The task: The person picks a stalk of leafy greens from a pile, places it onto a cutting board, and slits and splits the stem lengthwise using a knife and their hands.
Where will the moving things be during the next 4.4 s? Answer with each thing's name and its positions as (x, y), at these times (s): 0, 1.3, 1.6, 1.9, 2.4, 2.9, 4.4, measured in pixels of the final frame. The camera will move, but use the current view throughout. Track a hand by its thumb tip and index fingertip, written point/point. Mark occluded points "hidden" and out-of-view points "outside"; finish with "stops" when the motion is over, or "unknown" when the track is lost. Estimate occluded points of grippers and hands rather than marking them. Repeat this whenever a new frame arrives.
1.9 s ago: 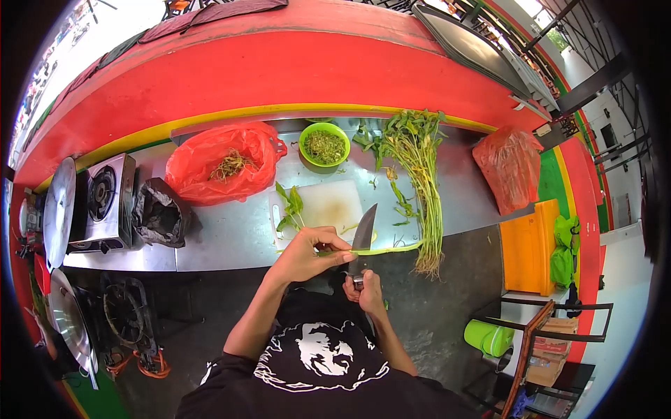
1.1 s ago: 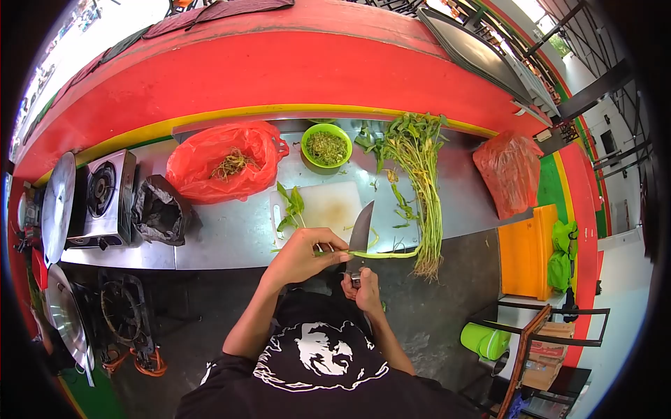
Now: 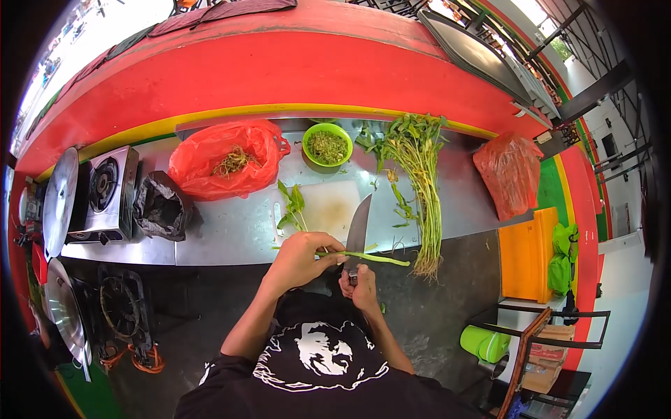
kitchen knife: (356, 238) (354, 241) (352, 243) (354, 246) (358, 252) (361, 257) (356, 253)
green vegetable stalk: (348, 253) (341, 254) (343, 255) (343, 260) (344, 270) (344, 271) (350, 272)
left hand: (343, 256)/(341, 248) (335, 259)/(341, 248) (338, 260)/(343, 250) (341, 263)/(346, 256) (340, 275)/(346, 264) (343, 278)/(349, 266) (350, 278)/(348, 267)
right hand: (362, 262)/(343, 276) (363, 264)/(344, 282) (360, 266)/(342, 284) (363, 270)/(342, 287) (370, 275)/(346, 292) (370, 280)/(345, 293) (363, 278)/(341, 289)

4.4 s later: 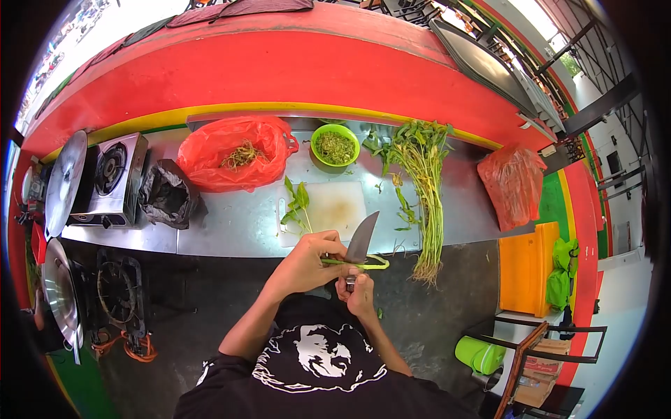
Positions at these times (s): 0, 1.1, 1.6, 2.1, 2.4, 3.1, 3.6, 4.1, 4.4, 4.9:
kitchen knife: (359, 248) (360, 246) (356, 244) (350, 233) (351, 229) (359, 216) (374, 221) (373, 216) (359, 215) (351, 218)
green vegetable stalk: (352, 264) (351, 260) (349, 252) (346, 246) (343, 241) (358, 231) (386, 225) (376, 229) (366, 222) (358, 228)
left hand: (351, 270)/(350, 260) (347, 264)/(348, 257) (345, 253)/(346, 246) (346, 250)/(342, 244) (342, 244)/(341, 236) (358, 232)/(356, 228) (385, 227)/(381, 223) (377, 229)/(375, 224) (359, 219)/(360, 214) (357, 226)/(363, 224)
right hand: (364, 273)/(341, 284) (364, 269)/(341, 284) (363, 266)/(341, 282) (357, 258)/(338, 275) (357, 253)/(338, 272) (366, 241)/(347, 260) (383, 244)/(365, 262) (380, 240)/(364, 259) (368, 238)/(352, 253) (363, 240)/(344, 243)

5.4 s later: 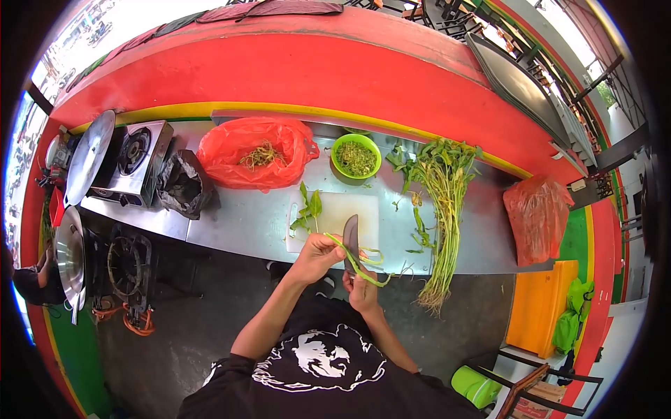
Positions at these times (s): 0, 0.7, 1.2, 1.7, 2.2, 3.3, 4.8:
kitchen knife: (351, 244) (351, 250) (362, 251) (359, 246) (361, 237) (368, 224) (364, 241)
green vegetable stalk: (351, 260) (349, 263) (359, 268) (360, 265) (362, 270) (327, 136) (274, 214)
left hand: (340, 246)/(353, 249) (333, 242)/(341, 241) (348, 246)/(350, 247) (348, 242)/(349, 243) (354, 247)/(356, 248) (343, 124)/(340, 120) (297, 198)/(286, 189)
right hand: (359, 269)/(343, 264) (361, 270)/(346, 264) (364, 269)/(354, 272) (364, 269)/(354, 274) (368, 263)/(352, 262) (371, 246)/(351, 244) (365, 252)/(352, 258)

